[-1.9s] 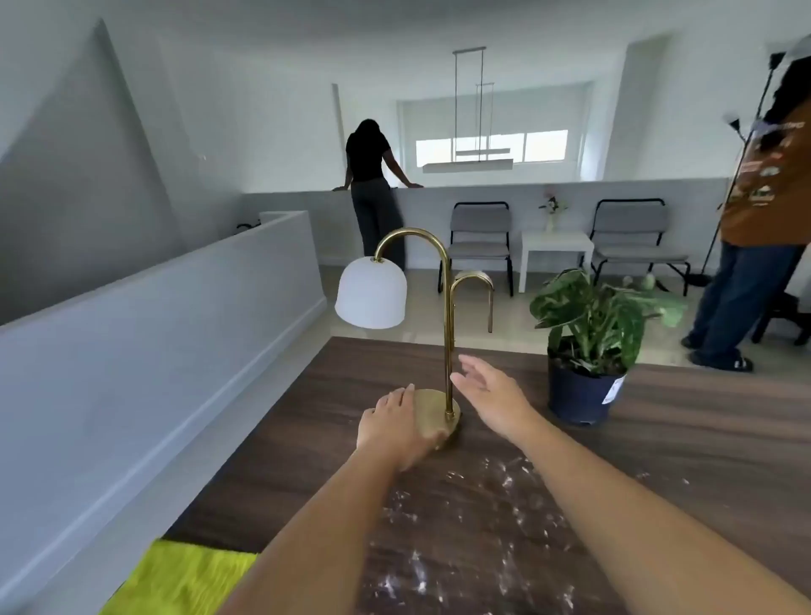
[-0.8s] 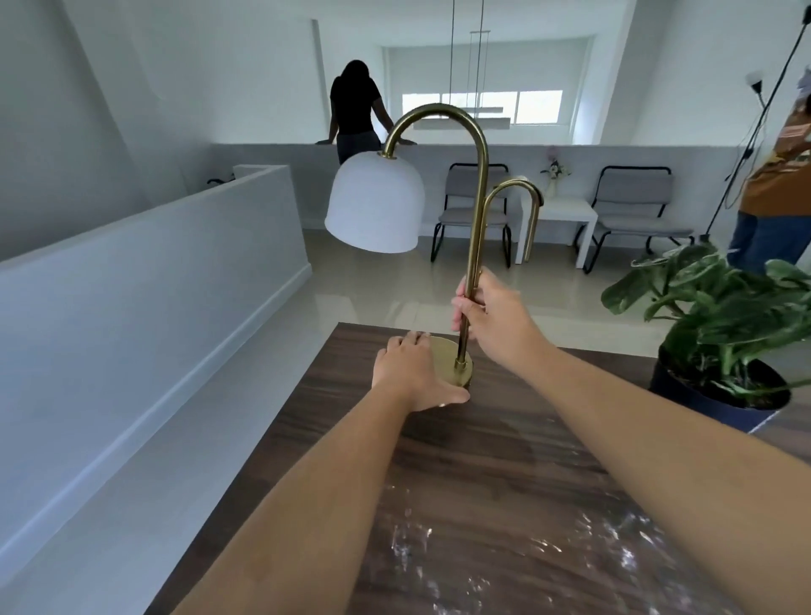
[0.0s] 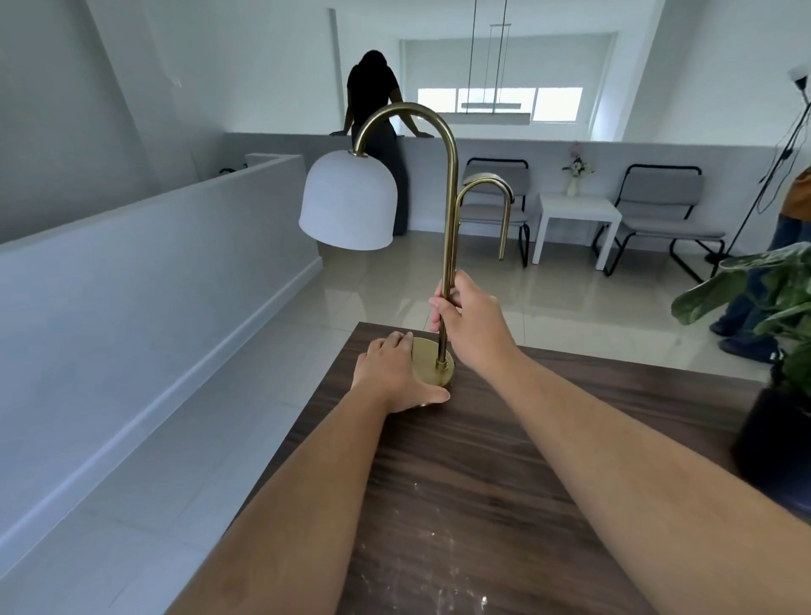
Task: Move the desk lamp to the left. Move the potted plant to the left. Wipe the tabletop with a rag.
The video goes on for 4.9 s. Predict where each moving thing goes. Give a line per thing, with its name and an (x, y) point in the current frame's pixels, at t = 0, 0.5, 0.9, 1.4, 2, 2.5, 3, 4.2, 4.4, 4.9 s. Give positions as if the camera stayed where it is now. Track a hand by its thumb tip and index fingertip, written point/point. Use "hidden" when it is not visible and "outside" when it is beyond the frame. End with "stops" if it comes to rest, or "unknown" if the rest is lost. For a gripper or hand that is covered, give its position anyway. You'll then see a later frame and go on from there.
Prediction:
leafy plant in dark blue pot: (783, 387) (783, 387) (783, 387) outside (752, 357) (564, 326) (550, 328) (562, 325) stops
left hand: (447, 391)/(409, 328) (487, 400)/(442, 351) (765, 505)/(677, 421) outside/(778, 393) (761, 433)/(714, 352) (557, 392)/(526, 327) (529, 381)/(491, 327) outside outside (777, 583)/(675, 530)
right hand: (435, 295)/(434, 297) (522, 333)/(510, 300) outside outside outside (584, 386)/(607, 329) (568, 407)/(618, 339) outside outside outside

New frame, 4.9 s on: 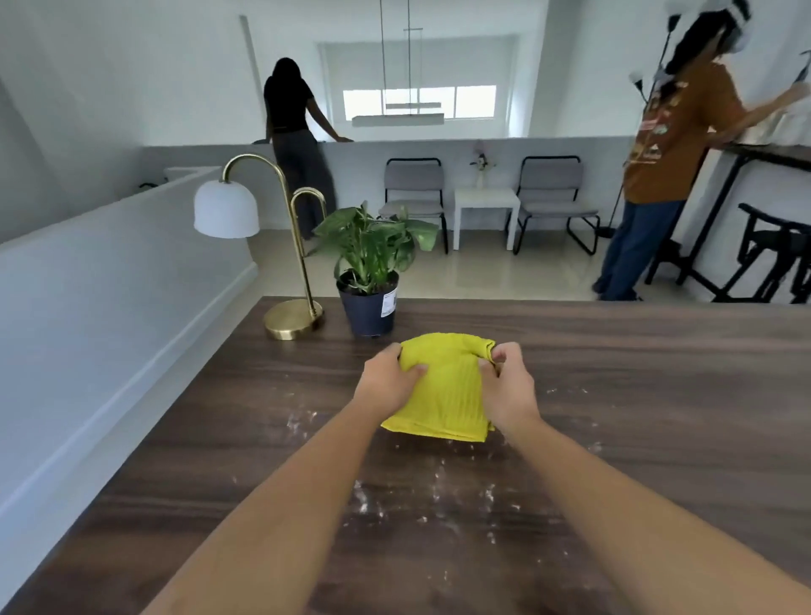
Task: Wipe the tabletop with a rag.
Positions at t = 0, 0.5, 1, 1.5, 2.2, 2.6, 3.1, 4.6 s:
yellow rag: (442, 385) (450, 376) (471, 363) (421, 384) (419, 371) (547, 368) (423, 427) (483, 469)
left hand: (425, 361)/(403, 358) (413, 347)/(400, 343) (377, 363)/(353, 344) (375, 358)/(354, 345) (375, 359)/(354, 346) (377, 359)/(354, 346) (379, 346)/(360, 354) (450, 389)/(446, 368)
right hand: (485, 358)/(489, 360) (485, 336)/(496, 340) (433, 358)/(454, 334) (388, 385)/(384, 357) (385, 371)/(391, 344) (512, 365)/(516, 340) (395, 442)/(386, 402) (438, 468)/(447, 420)

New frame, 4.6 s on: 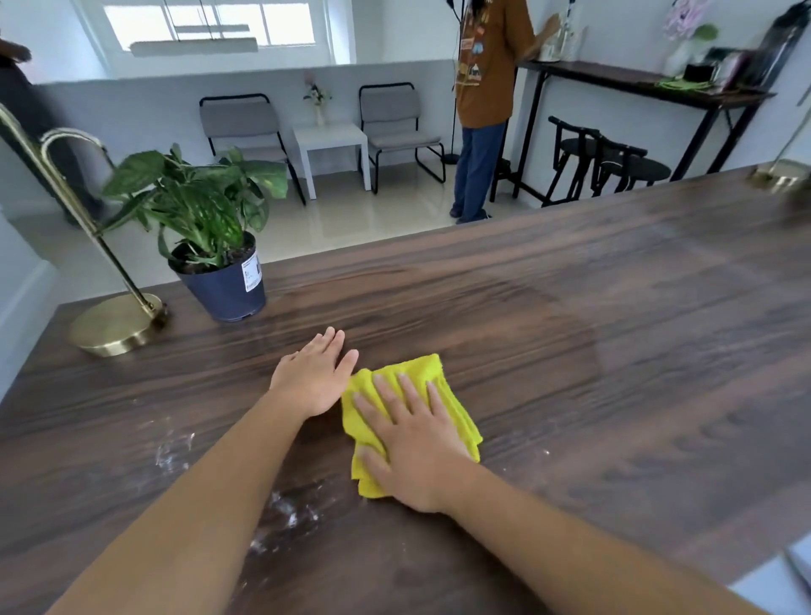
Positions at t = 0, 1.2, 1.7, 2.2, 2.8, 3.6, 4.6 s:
yellow rag: (408, 424) (632, 455) (650, 489) (367, 603) (272, 556) (351, 343) (93, 460)
left hand: (351, 351)/(340, 330) (390, 423)/(369, 391) (362, 435)/(335, 399) (99, 601)/(36, 573) (96, 560)/(37, 533) (79, 478)/(33, 453) outside
right hand: (362, 442)/(358, 386) (570, 452)/(587, 402) (620, 524)/(574, 460) outside/(281, 582) (241, 612)/(192, 557) (323, 357)/(311, 330) (80, 482)/(20, 478)

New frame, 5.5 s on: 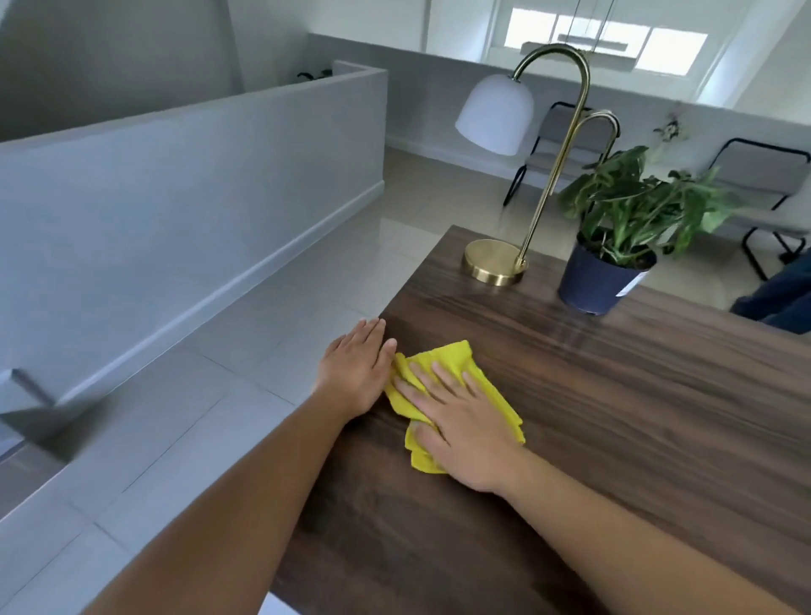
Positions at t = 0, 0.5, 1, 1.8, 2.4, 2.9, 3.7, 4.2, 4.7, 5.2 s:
yellow rag: (450, 403) (478, 413) (578, 514) (434, 544) (547, 546) (368, 411) (470, 477) (609, 610) outside outside
left hand: (389, 339)/(381, 316) (390, 365)/(381, 336) (390, 443)/(371, 396) (290, 488)/(283, 431) (278, 484)/(277, 426) (251, 488)/(270, 429) (279, 478)/(286, 422) (522, 515)/(501, 449) (522, 524)/(502, 455) (532, 518)/(504, 458)
right hand: (413, 416)/(395, 370) (441, 426)/(445, 378) (571, 584)/(544, 495) outside/(356, 582) outside/(473, 538) (317, 445)/(294, 404) (446, 534)/(417, 477) outside/(592, 599) outside outside

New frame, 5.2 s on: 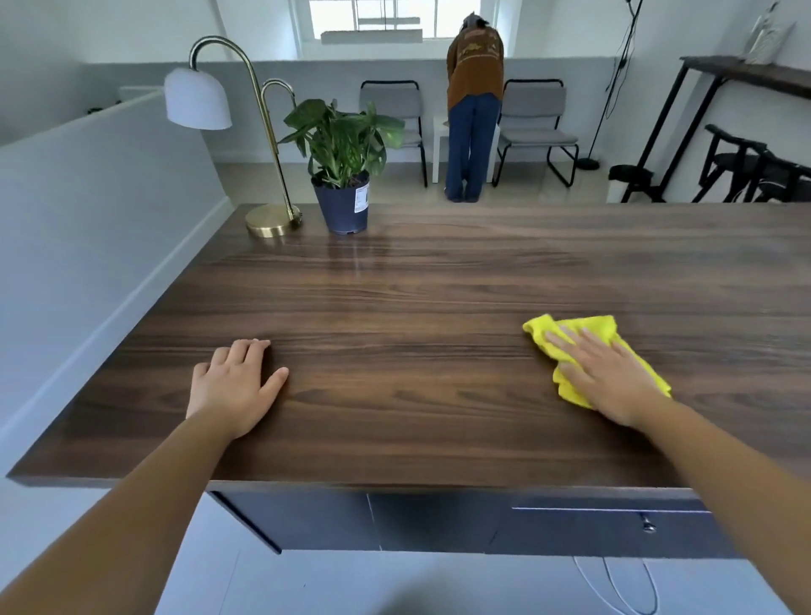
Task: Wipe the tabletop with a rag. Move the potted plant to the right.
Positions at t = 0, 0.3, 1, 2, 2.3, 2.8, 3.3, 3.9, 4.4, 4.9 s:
leafy plant in dark blue pot: (341, 169) (341, 169) (341, 169) (341, 169) (341, 169) (341, 169) (341, 169) (341, 169) (348, 175) (451, 186)
yellow rag: (593, 360) (421, 326) (292, 278) (489, 272) (413, 315) (501, 356) (406, 374) (412, 334) stops
left hand: (283, 363)/(266, 339) (270, 330)/(256, 311) (207, 305)/(185, 285) (214, 304)/(191, 286) (330, 296)/(313, 270) (358, 308)/(340, 282) (342, 295)/(333, 268) (330, 212)/(301, 188) (337, 211)/(323, 182) (433, 219)/(429, 180)
right hand: (556, 362)/(546, 329) (385, 331)/(382, 305) (252, 278)/(252, 257) (452, 264)/(460, 245) (386, 316)/(370, 297) (444, 353)/(459, 314) (341, 331)/(365, 297) (351, 207)/(373, 184) (351, 215)/(359, 186) (452, 224)/(462, 192)

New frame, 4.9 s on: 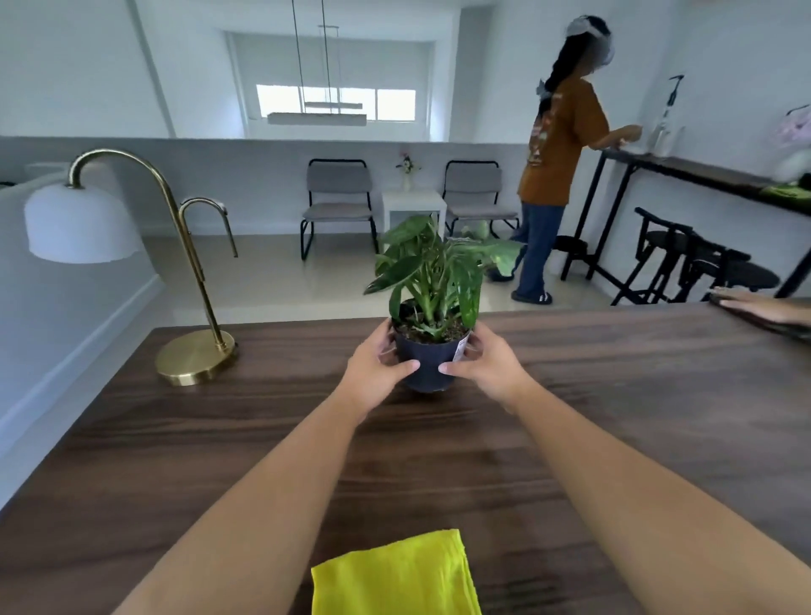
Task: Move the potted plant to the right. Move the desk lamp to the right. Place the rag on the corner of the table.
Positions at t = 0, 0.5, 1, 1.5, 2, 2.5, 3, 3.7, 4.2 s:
brass desk lamp with white shade: (196, 266) (196, 266) (196, 266) (196, 266) (202, 260) (279, 249) (348, 289) (347, 294) (337, 312)
leafy plant in dark blue pot: (431, 312) (465, 331) stops
left hand: (416, 365)/(408, 315) (451, 385)/(435, 331) (342, 372)/(311, 326) (219, 352)/(177, 315) (232, 366)/(185, 324) (304, 372)/(252, 324) (364, 404)/(306, 356) (367, 409)/(305, 363) (346, 445)/(323, 400)
right hand: (441, 371)/(448, 326) (469, 393)/(483, 356) (351, 408)/(352, 411) (214, 315)/(220, 303) (200, 295)/(190, 297) (275, 296)/(266, 293) (346, 332)/(336, 331) (346, 340)/(338, 338) (379, 400)/(371, 385)

